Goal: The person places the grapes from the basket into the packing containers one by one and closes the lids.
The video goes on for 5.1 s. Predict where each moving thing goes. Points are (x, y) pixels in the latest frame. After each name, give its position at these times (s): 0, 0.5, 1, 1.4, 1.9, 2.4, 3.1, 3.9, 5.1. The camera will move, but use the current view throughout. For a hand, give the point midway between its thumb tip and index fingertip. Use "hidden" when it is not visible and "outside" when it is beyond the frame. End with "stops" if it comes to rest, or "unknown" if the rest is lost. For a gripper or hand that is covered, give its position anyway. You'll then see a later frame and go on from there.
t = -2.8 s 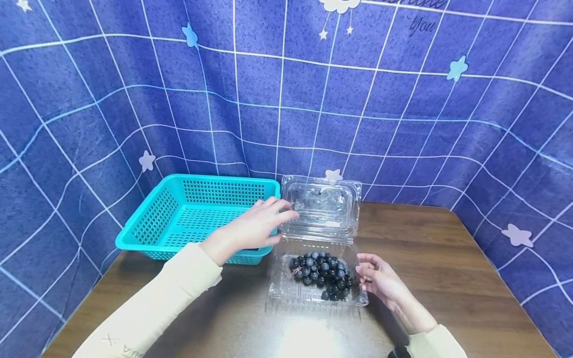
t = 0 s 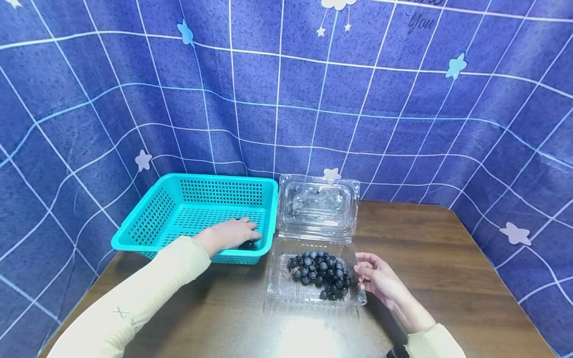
small bunch of dark grapes: (246, 243) (245, 235) (245, 225) (252, 220) (265, 224) (283, 236) (300, 254) (306, 270) (308, 279)
left hand: (249, 236) (243, 233) (243, 229) (251, 223) (263, 222) (282, 235) (307, 254) (308, 272) (307, 282)

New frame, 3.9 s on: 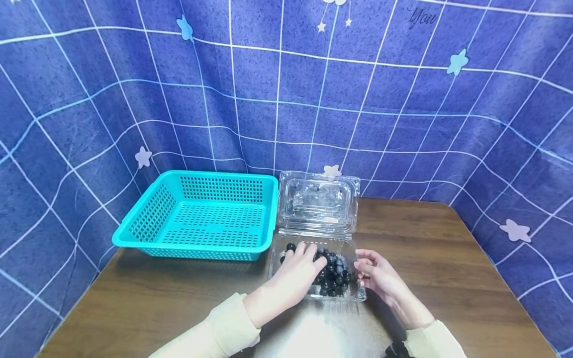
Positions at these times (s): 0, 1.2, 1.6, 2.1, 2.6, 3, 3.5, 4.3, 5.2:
small bunch of dark grapes: (306, 266) (308, 275) (307, 278) (301, 277) stops
left hand: (309, 269) (307, 279) (305, 279) (306, 265) (290, 260) (274, 265) (265, 273) (268, 275) (268, 277)

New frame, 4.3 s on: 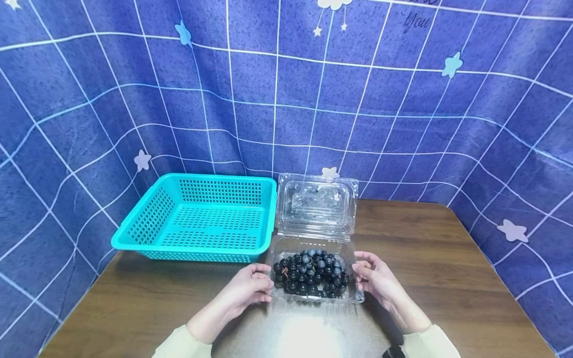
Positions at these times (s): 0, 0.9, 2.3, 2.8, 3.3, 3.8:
right hand: (348, 261) (348, 260) (353, 196) (349, 186) stops

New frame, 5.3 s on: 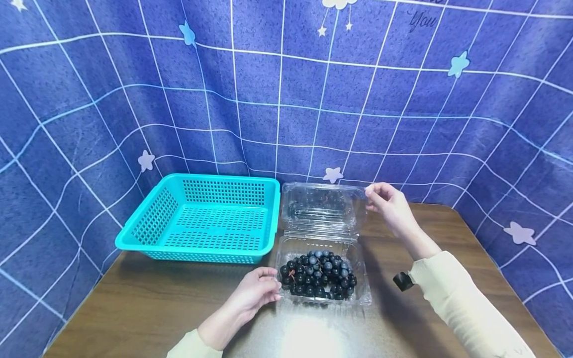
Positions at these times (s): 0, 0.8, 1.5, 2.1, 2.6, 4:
clear plastic clamshell container: (321, 246) (322, 251) (323, 256) (323, 261) (322, 265) (322, 268)
right hand: (360, 193) (366, 206) (369, 220) (370, 235) (372, 249) (368, 289)

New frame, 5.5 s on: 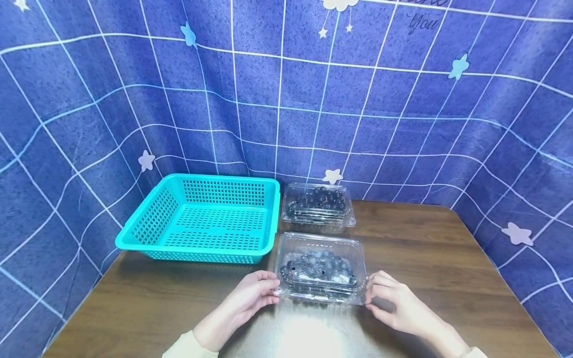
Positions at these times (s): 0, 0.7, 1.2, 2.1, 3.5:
right hand: (361, 305) (365, 290) (362, 286) (358, 294) (357, 282)

